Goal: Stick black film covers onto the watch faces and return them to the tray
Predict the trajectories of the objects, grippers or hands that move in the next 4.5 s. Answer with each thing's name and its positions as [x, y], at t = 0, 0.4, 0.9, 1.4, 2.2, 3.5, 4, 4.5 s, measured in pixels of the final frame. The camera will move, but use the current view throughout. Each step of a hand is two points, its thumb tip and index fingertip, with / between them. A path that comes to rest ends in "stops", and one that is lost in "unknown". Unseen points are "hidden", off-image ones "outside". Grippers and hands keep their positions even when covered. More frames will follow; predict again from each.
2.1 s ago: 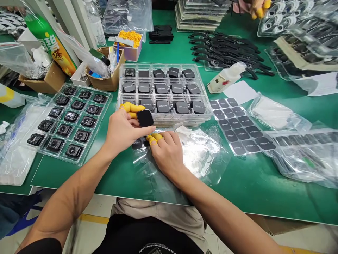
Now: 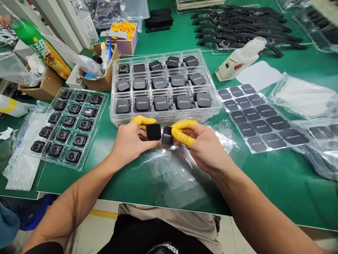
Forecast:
black square smartwatch body: [154, 132] [160, 139] [160, 140] [160, 140] [162, 140] [121, 67] [141, 63] [141, 63]
black square smartwatch body: [124, 68] [124, 68] [124, 68] [124, 68] [124, 68] hidden [122, 64] [131, 80]
black film cover with logo: [167, 135] [163, 139] [162, 139] [162, 139] [161, 140] [120, 67] [141, 62] [141, 62]
left hand: [164, 144]/[154, 125] [168, 151]/[159, 142] [167, 151]/[162, 134] [165, 151]/[162, 133] [168, 152]/[159, 136] [124, 78]/[118, 66] [137, 65]/[121, 62] [132, 71]/[129, 70]
right hand: [171, 131]/[173, 128] [164, 137]/[168, 134] [162, 138]/[166, 135] [163, 137]/[166, 135] [160, 131]/[164, 128] unknown

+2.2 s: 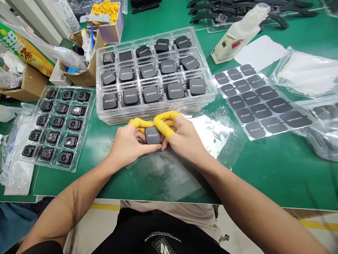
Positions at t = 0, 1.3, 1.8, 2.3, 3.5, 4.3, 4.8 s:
black square smartwatch body: [153, 135] [103, 61] [123, 58] stops
black square smartwatch body: [108, 58] hidden [105, 56] [106, 73] [155, 132] [153, 134] [153, 135]
black film cover with logo: [153, 135] [103, 61] [123, 57] stops
small white wiping cloth: [181, 123] [181, 123] [181, 123] [181, 123] [181, 123] [159, 136] [151, 128]
left hand: [161, 147]/[151, 131] [110, 71]/[103, 58] [121, 55]/[104, 53] [104, 62]/[105, 61] [163, 144]/[156, 124] [161, 145]/[158, 128] [161, 145]/[158, 129]

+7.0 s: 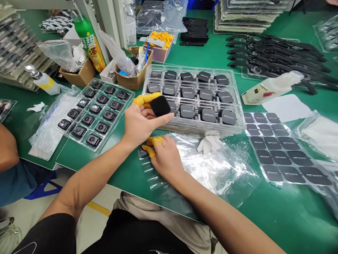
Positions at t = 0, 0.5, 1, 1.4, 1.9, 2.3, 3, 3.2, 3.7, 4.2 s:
black square smartwatch body: [160, 106] [160, 107] [162, 108] [166, 115] [182, 145] stops
black film cover with logo: [144, 151] [148, 152] [140, 155] [177, 168] [198, 142] [197, 141] [195, 142] [195, 142] [191, 141] [192, 146]
left hand: [176, 116]/[159, 97] [176, 117]/[161, 99] [176, 118]/[161, 99] [179, 127]/[168, 108] [187, 156]/[175, 151] [186, 156]/[173, 152] [186, 155]/[178, 149] [186, 156]/[178, 150] [185, 155]/[181, 145] [188, 158]/[182, 147]
right hand: [151, 147]/[148, 147] [143, 154]/[145, 146] [148, 158]/[142, 159] [183, 163]/[185, 166] [191, 140]/[191, 140] [189, 140]/[191, 139] [188, 140]/[189, 140] [188, 140]/[190, 140] [185, 140]/[190, 134] [194, 135]/[189, 133]

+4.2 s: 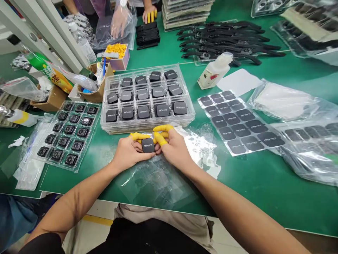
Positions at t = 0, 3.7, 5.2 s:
black square smartwatch body: hidden [179, 102] [150, 135]
clear plastic tray of watch bodies: [70, 134] [141, 94] [141, 80]
right hand: [152, 134]/[152, 132] [185, 107]/[189, 110] [161, 135]/[155, 128]

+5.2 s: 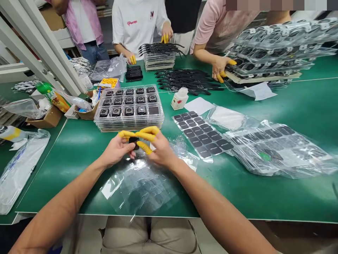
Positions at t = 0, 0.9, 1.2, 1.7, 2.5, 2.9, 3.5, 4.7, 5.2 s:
black square smartwatch body: [134, 143] [131, 141] [134, 146] [137, 146] [136, 150] [122, 136] hidden [143, 156] [122, 134]
small white wiping cloth: hidden [155, 147] [135, 148] [142, 146] [175, 129] stops
clear sheet of black film covers: [201, 134] [201, 134] [201, 134] [201, 134] [196, 132] [195, 133] [199, 120] [224, 101] [241, 113]
left hand: [139, 143]/[136, 137] [138, 150]/[132, 136] [140, 156]/[137, 141] [141, 155]/[139, 143] [138, 157]/[139, 146] [128, 139]/[118, 133] unknown
right hand: [143, 142]/[138, 136] [154, 146]/[154, 146] [137, 146]/[136, 143] [137, 145]/[136, 144] [194, 129]/[211, 120] [203, 131]/[212, 124] [220, 125]/[217, 115] [254, 99]/[250, 93] [275, 89]/[275, 85]

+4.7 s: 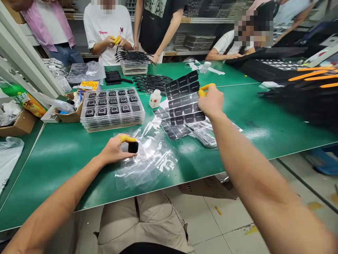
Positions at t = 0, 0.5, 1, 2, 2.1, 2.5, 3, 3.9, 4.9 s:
black square smartwatch body: [133, 147] [111, 131] [100, 135] [110, 137] [110, 137] [112, 138] [112, 139] [111, 137] [116, 141]
black film cover with logo: hidden hidden [124, 128] [116, 130] [116, 130] [116, 130] [116, 130] [118, 131] [108, 138]
clear sheet of black film covers: [185, 99] [196, 107] [122, 152] [112, 155] stops
left hand: [135, 155]/[134, 144] [118, 137]/[110, 127] [106, 142]/[101, 131] [116, 144]/[110, 133] [116, 143]/[110, 133] [117, 144]/[111, 134] [118, 145]/[113, 135] [117, 144]/[111, 133] [120, 147]/[118, 136]
right hand: [202, 97]/[199, 93] [211, 90]/[211, 88] [130, 145]/[132, 134] [119, 135]/[120, 132] [119, 135]/[119, 131] [123, 132]/[125, 126] [123, 131]/[126, 127] [121, 130]/[125, 129] [113, 136]/[119, 137]

